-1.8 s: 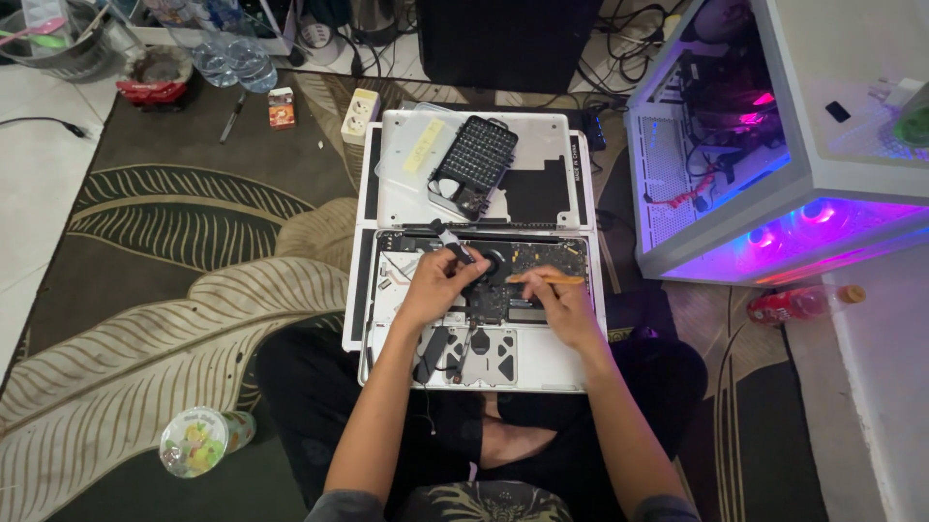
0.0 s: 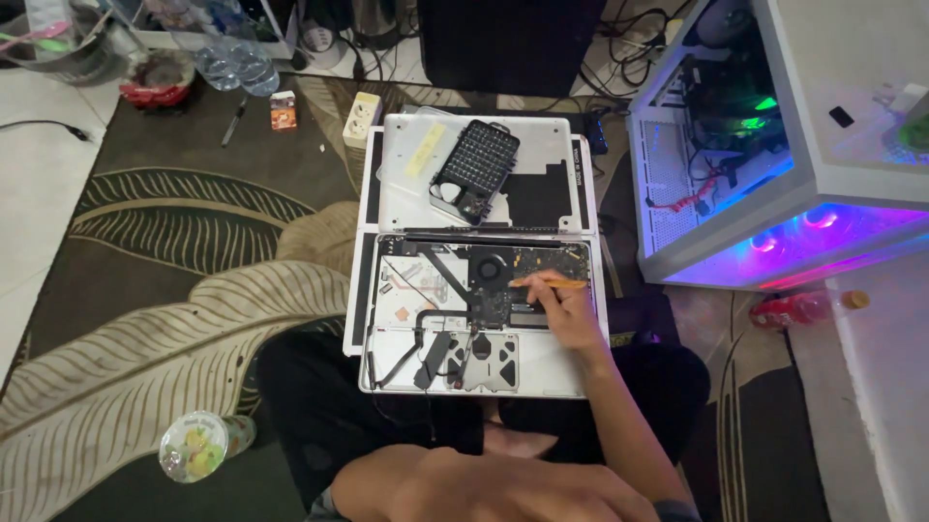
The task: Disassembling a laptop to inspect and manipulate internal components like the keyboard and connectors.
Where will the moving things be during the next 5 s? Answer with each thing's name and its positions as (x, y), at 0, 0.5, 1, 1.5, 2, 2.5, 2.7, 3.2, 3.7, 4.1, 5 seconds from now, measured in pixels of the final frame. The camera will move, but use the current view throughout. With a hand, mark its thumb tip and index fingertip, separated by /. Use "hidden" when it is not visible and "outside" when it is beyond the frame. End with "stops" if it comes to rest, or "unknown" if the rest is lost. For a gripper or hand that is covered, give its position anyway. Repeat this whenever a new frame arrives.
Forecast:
black flex ribbon cable: (433, 260) (433, 260) (433, 260) (433, 240) (436, 241) (442, 248) (452, 253) stops

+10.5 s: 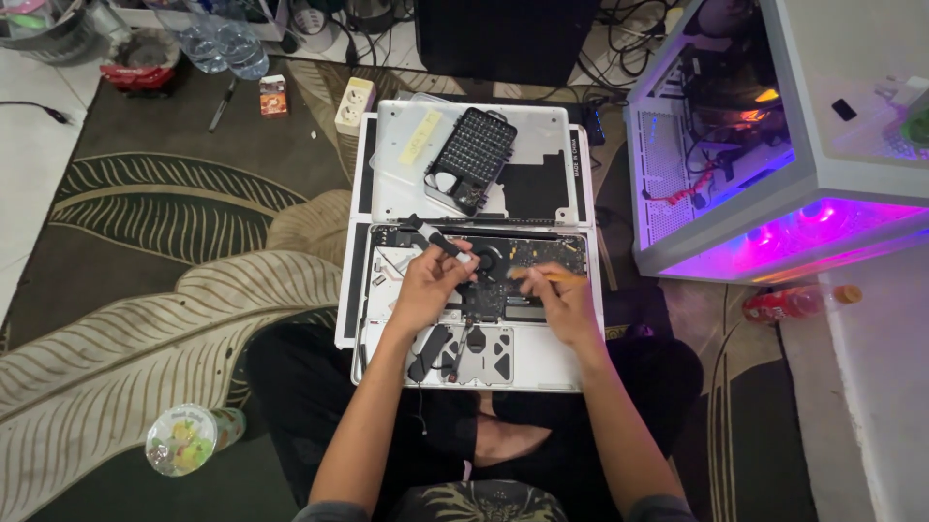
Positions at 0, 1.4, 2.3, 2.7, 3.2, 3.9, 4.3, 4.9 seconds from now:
left hand: (469, 268)/(468, 249) (469, 267)/(469, 249) (456, 252)/(455, 236) (454, 255)/(456, 239) (466, 263)/(462, 249) stops

